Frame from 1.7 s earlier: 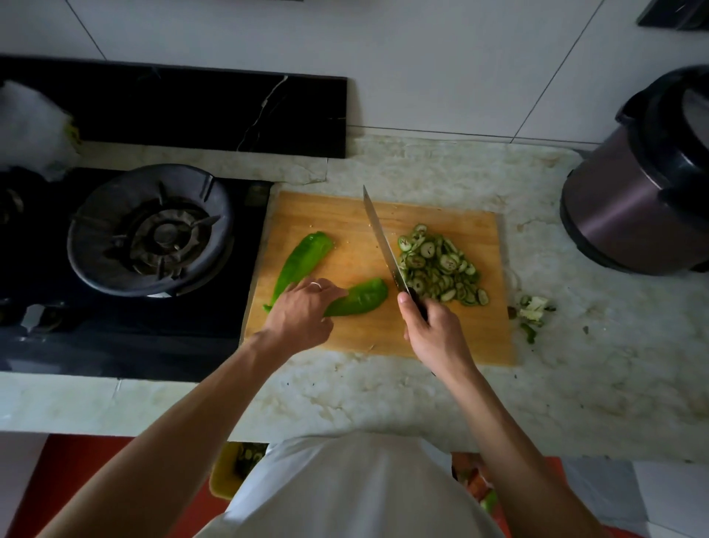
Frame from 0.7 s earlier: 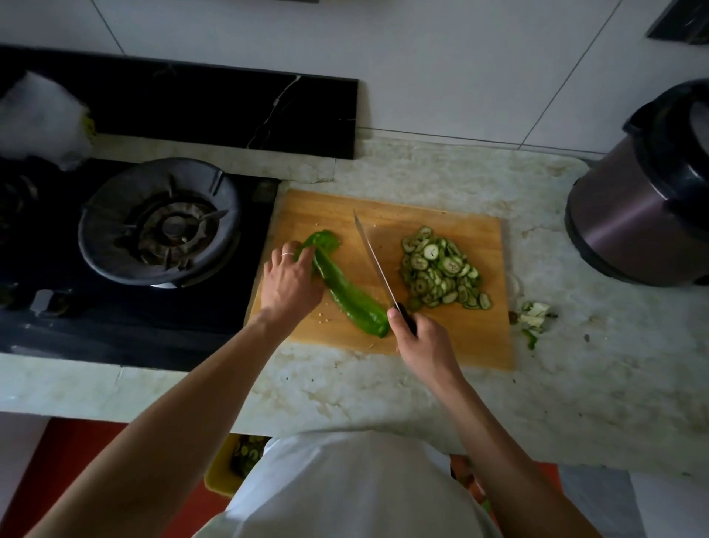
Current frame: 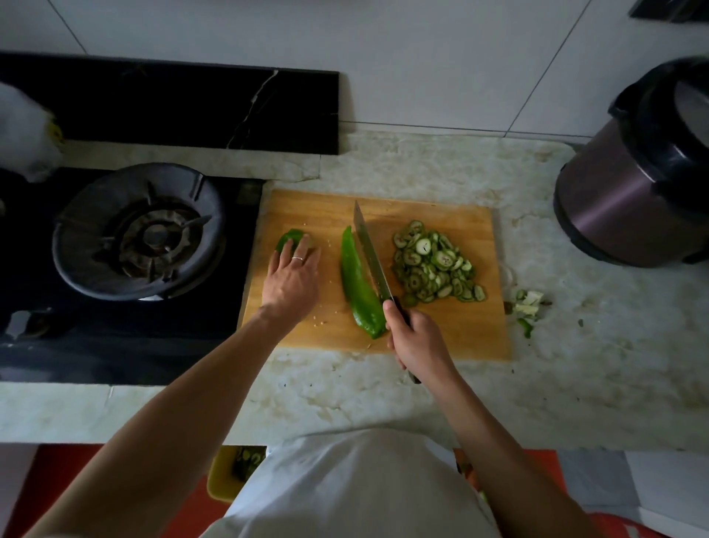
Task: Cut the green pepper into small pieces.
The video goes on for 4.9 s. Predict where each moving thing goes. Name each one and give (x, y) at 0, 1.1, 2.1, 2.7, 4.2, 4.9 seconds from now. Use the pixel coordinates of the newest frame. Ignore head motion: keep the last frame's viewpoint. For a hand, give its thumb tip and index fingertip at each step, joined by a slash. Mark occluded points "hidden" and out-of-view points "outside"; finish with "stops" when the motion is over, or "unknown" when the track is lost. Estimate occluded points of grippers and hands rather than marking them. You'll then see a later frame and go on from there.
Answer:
kitchen knife with black handle: (379, 275) (379, 300) (375, 305) (372, 297) (359, 263) (363, 268)
long slender green pepper: (358, 286) (358, 294) (358, 286) (358, 283) (355, 265) (353, 262)
left hand: (310, 272)/(316, 247) (368, 314)/(350, 275) (368, 317)/(350, 275) (370, 319)/(349, 276) (370, 312)/(350, 276) (373, 309)/(349, 274)
right hand: (385, 302)/(386, 334) (394, 322)/(392, 354) (386, 335)/(390, 362) (385, 332)/(386, 362) (368, 296)/(368, 324) (373, 290)/(374, 322)

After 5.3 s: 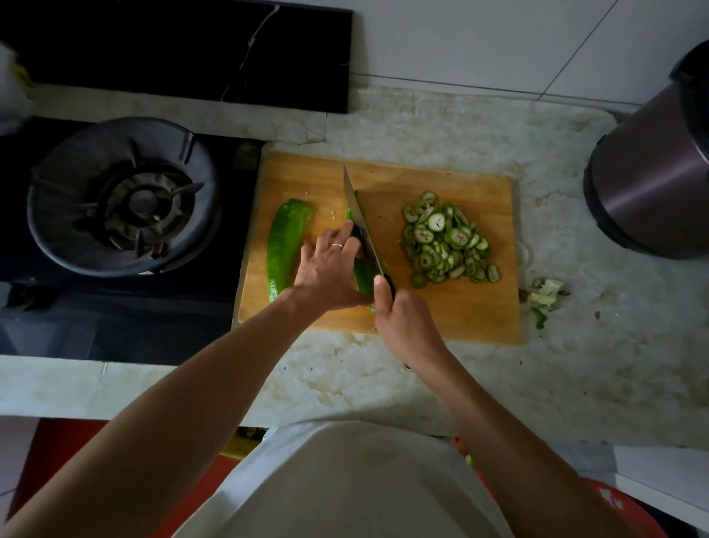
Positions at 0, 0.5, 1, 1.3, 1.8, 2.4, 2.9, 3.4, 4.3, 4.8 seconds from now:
kitchen knife with black handle: (369, 244) (368, 242) (372, 250) (367, 229) (365, 226) (359, 221) (361, 218) (384, 206) (393, 249) (374, 240)
left hand: (382, 297)/(357, 252) (381, 291)/(355, 246) (381, 300)/(355, 249) (380, 298)/(356, 248) (381, 298)/(357, 250) (381, 296)/(357, 253) (384, 296)/(358, 253) (371, 285)/(357, 252) (389, 313)/(372, 271) (376, 317)/(362, 289)
right hand: (377, 277)/(381, 315) (375, 273)/(381, 310) (385, 277)/(386, 318) (374, 264)/(373, 298) (375, 253)/(377, 289) (371, 248)/(380, 282) (372, 242)/(376, 278) (397, 230)/(400, 273) (391, 300)/(416, 306) (376, 297)/(405, 292)

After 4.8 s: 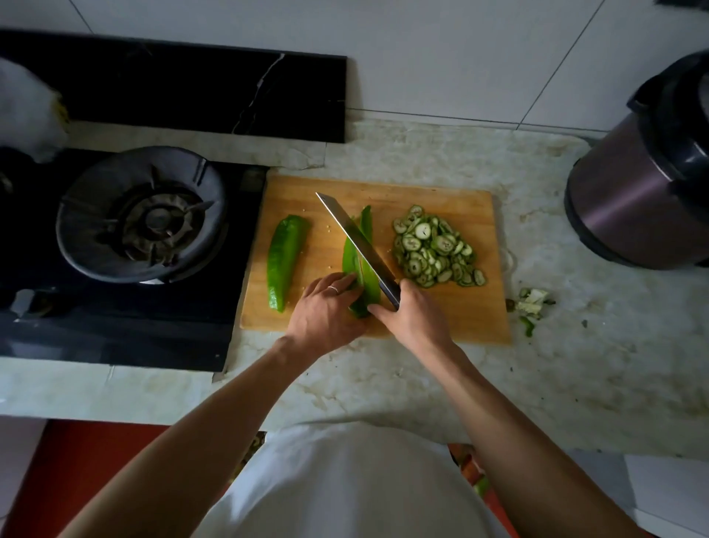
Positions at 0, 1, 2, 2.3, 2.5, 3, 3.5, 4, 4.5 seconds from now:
kitchen knife with black handle: (367, 251) (382, 264) (369, 287) (364, 283) (370, 287) (390, 266) (404, 265) (379, 264) (388, 265)
long slender green pepper: (359, 266) (354, 267) (342, 265) (343, 264) (343, 265) (347, 265) (342, 264) (303, 286) (312, 297)
left hand: (368, 322)/(356, 298) (369, 310)/(359, 284) (367, 311)/(353, 288) (367, 311)/(355, 287) (366, 310)/(355, 284) (342, 298)/(373, 261) (358, 271)/(362, 262) (333, 290)/(325, 283) (336, 274)/(332, 261)
right hand: (369, 304)/(396, 299) (391, 295)/(399, 327) (387, 319)/(396, 348) (381, 320)/(382, 336) (385, 316)/(392, 345) (403, 295)/(405, 327) (416, 294)/(415, 329) (392, 289)/(401, 327) (400, 286)/(408, 324)

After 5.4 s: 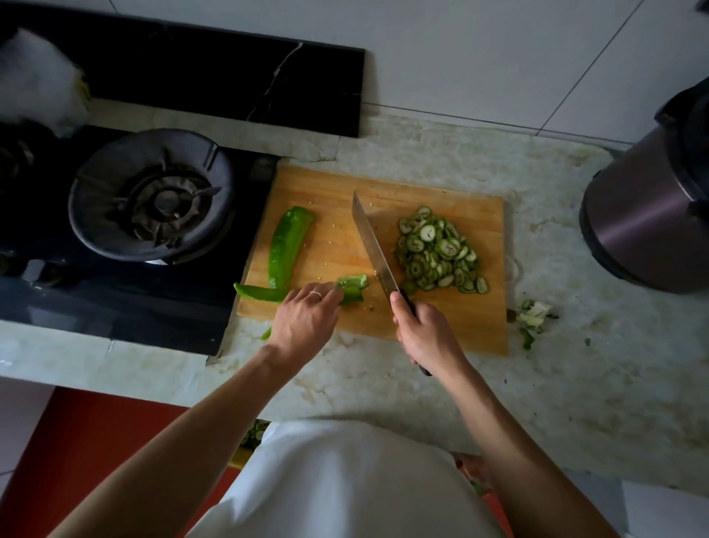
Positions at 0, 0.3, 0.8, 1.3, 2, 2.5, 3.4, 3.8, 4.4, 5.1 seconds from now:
kitchen knife with black handle: (381, 268) (383, 269) (391, 263) (389, 256) (368, 257) (364, 256) (360, 258) (371, 259) (358, 267) (353, 264)
long slender green pepper: (305, 296) (307, 296) (313, 281) (314, 277) (316, 286) (308, 290) (313, 288) (316, 293) (311, 303) (312, 302)
left hand: (329, 310)/(332, 303) (336, 301)/(337, 278) (358, 289)/(352, 269) (344, 267)/(348, 256) (342, 285)/(349, 262) (334, 295)/(351, 268) (351, 291)/(354, 270) (353, 288)/(353, 269) (343, 293)/(343, 272) (344, 287)/(348, 269)
right hand: (393, 292)/(397, 327) (391, 294)/(398, 328) (394, 295)/(405, 323) (395, 285)/(404, 312) (383, 289)/(406, 312) (385, 281)/(391, 314) (387, 290)/(395, 316) (395, 287)/(405, 321) (386, 291)/(399, 317) (378, 284)/(395, 308)

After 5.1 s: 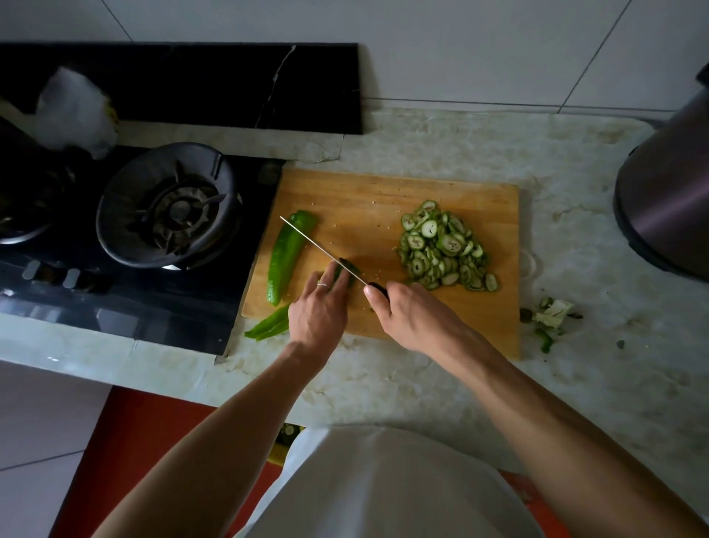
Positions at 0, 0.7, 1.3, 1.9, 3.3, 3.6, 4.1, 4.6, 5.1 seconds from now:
kitchen knife with black handle: (341, 265) (349, 264) (348, 263) (350, 231) (356, 261) (327, 241) (306, 272) (315, 253) (309, 266)
long slender green pepper: (302, 304) (311, 306) (310, 310) (318, 302) (272, 315) stops
broad green pepper: (286, 252) (286, 252) (286, 252) (282, 248) (326, 207) stops
left hand: (342, 288)/(347, 270) (352, 294)/(354, 277) (356, 288)/(358, 282) (298, 256)/(276, 229) (321, 291)/(317, 269) (313, 293)/(307, 275) (313, 298)/(308, 272) (309, 302)/(306, 276) (308, 302)/(307, 277)
right hand: (366, 284)/(388, 309) (377, 290)/(396, 317) (368, 286)/(382, 307) (372, 252)/(386, 287) (378, 285)/(396, 313) (351, 265)/(372, 295) (334, 291)/(355, 308) (343, 275)/(362, 304) (339, 285)/(358, 311)

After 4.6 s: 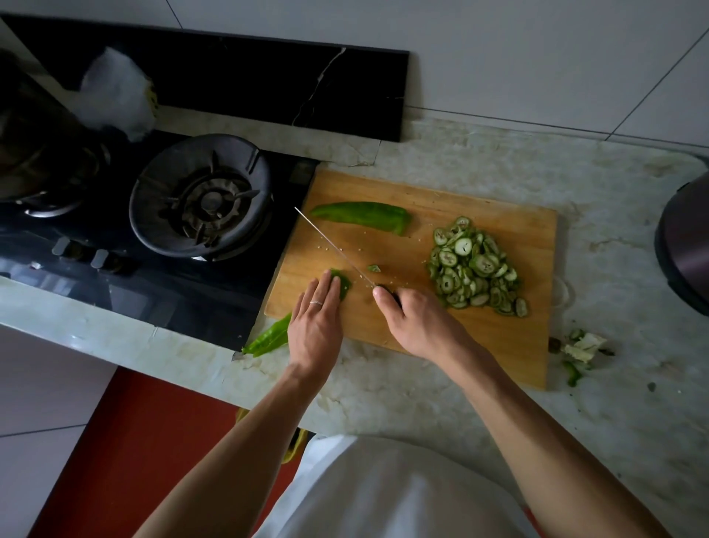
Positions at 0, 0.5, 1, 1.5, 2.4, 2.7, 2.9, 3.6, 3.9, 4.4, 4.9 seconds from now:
kitchen knife with black handle: (349, 261) (341, 273) (337, 279) (332, 269) (332, 274) (346, 263) (341, 269) (335, 280) (333, 278) (328, 277) (336, 281)
right hand: (375, 287)/(392, 318) (370, 296)/(386, 324) (364, 300)/(386, 323) (354, 287)/(373, 311) (354, 297)/(374, 314) (367, 286)/(377, 316) (365, 294)/(376, 318) (358, 301)/(378, 317) (356, 298)/(376, 314) (350, 296)/(372, 311) (361, 302)/(384, 318)

